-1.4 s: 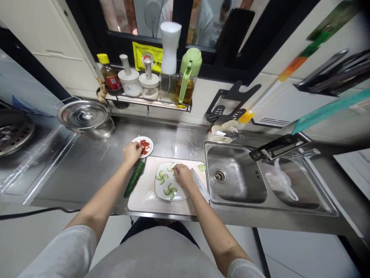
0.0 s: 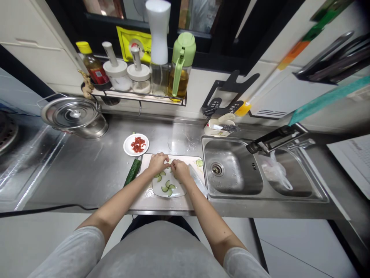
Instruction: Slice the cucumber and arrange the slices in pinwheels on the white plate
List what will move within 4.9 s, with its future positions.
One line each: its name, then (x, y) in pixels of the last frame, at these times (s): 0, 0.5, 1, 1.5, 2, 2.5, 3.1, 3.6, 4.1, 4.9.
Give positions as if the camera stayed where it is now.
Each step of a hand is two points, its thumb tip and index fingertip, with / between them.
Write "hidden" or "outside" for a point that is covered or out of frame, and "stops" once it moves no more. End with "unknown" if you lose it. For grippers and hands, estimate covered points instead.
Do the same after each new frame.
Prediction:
left hand: (169, 164)/(167, 162) (168, 163)/(167, 161) (151, 148)/(150, 147) (128, 146)/(130, 144) (134, 142)/(134, 142) (135, 142)/(135, 142) (159, 156)/(157, 153) (184, 174)/(183, 169) (176, 174)/(176, 171) (179, 175)/(178, 174)
right hand: (173, 164)/(173, 165) (174, 163)/(173, 164) (182, 164)/(180, 165) (186, 169)/(184, 171) (186, 171)/(183, 172) (187, 173)/(184, 174) (183, 173)/(181, 173) (185, 173)/(183, 174) (183, 176)/(183, 178) (182, 176)/(182, 177)

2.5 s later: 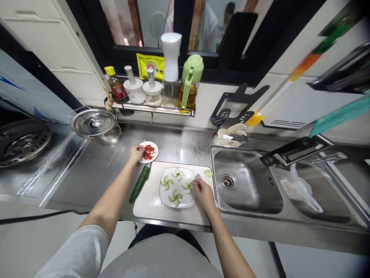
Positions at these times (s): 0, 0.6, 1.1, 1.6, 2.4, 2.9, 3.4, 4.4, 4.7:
left hand: (145, 149)/(145, 149) (167, 164)/(165, 161) (191, 184)/(190, 179) (183, 184)/(183, 181) (186, 185)/(186, 184) (186, 185)/(185, 184) (180, 179)/(179, 178) (148, 154)/(149, 154) (150, 153)/(150, 153)
right hand: (195, 183)/(192, 184) (191, 183)/(188, 183) (192, 183)/(191, 184) (191, 186)/(190, 188) (190, 186)/(190, 187) (190, 186)/(190, 187) (198, 188)/(196, 190) (191, 194)/(191, 196) (192, 192)/(192, 195)

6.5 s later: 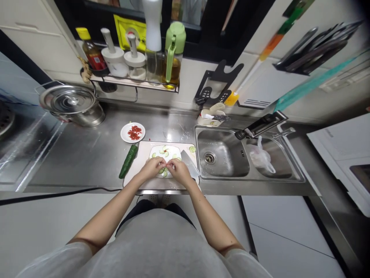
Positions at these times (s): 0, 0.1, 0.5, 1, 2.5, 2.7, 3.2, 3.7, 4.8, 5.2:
small red chili piece: (150, 140) (150, 140) (150, 140) (150, 140) (150, 140) (150, 140) (150, 140) (151, 138) (158, 152) (156, 158)
left hand: (165, 164)/(165, 166) (165, 165)/(165, 167) (160, 165)/(162, 166) (161, 168)/(161, 169) (160, 166)/(162, 167) (158, 164)/(159, 165) (155, 163)/(156, 163) (151, 162)/(153, 162) (148, 159)/(148, 159) (150, 158)/(150, 158)
right hand: (168, 165)/(167, 166) (168, 166)/(167, 168) (168, 167)/(168, 169) (167, 169)/(166, 172) (171, 166)/(170, 166) (172, 164)/(171, 165) (167, 145)/(166, 146) (153, 136)/(150, 137) (161, 151)/(159, 152) (159, 157)/(158, 158)

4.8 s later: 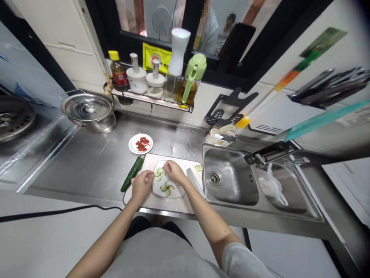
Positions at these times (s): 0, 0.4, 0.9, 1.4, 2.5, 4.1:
small red chili piece: (163, 168) (160, 174) (159, 174) hidden hidden (159, 175)
right hand: (166, 167)/(164, 168) (163, 174)/(162, 175) (162, 172)/(161, 174) (161, 172)/(160, 174) (161, 172)/(161, 173) (212, 197)/(210, 197)

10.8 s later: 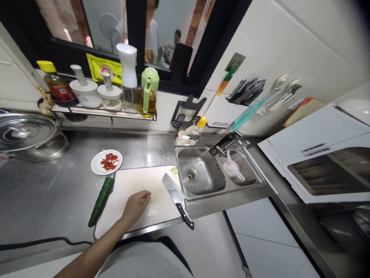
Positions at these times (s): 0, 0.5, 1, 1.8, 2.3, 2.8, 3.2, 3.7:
empty white square plate: hidden hidden hidden (234, 207) (210, 177) (185, 167) (156, 156) (155, 156)
left hand: (148, 196)/(151, 195) (150, 196)/(152, 194) (148, 197)/(148, 195) (148, 206)/(149, 202) (142, 205)/(142, 202) (142, 206)/(142, 204) (137, 211)/(139, 206) unknown

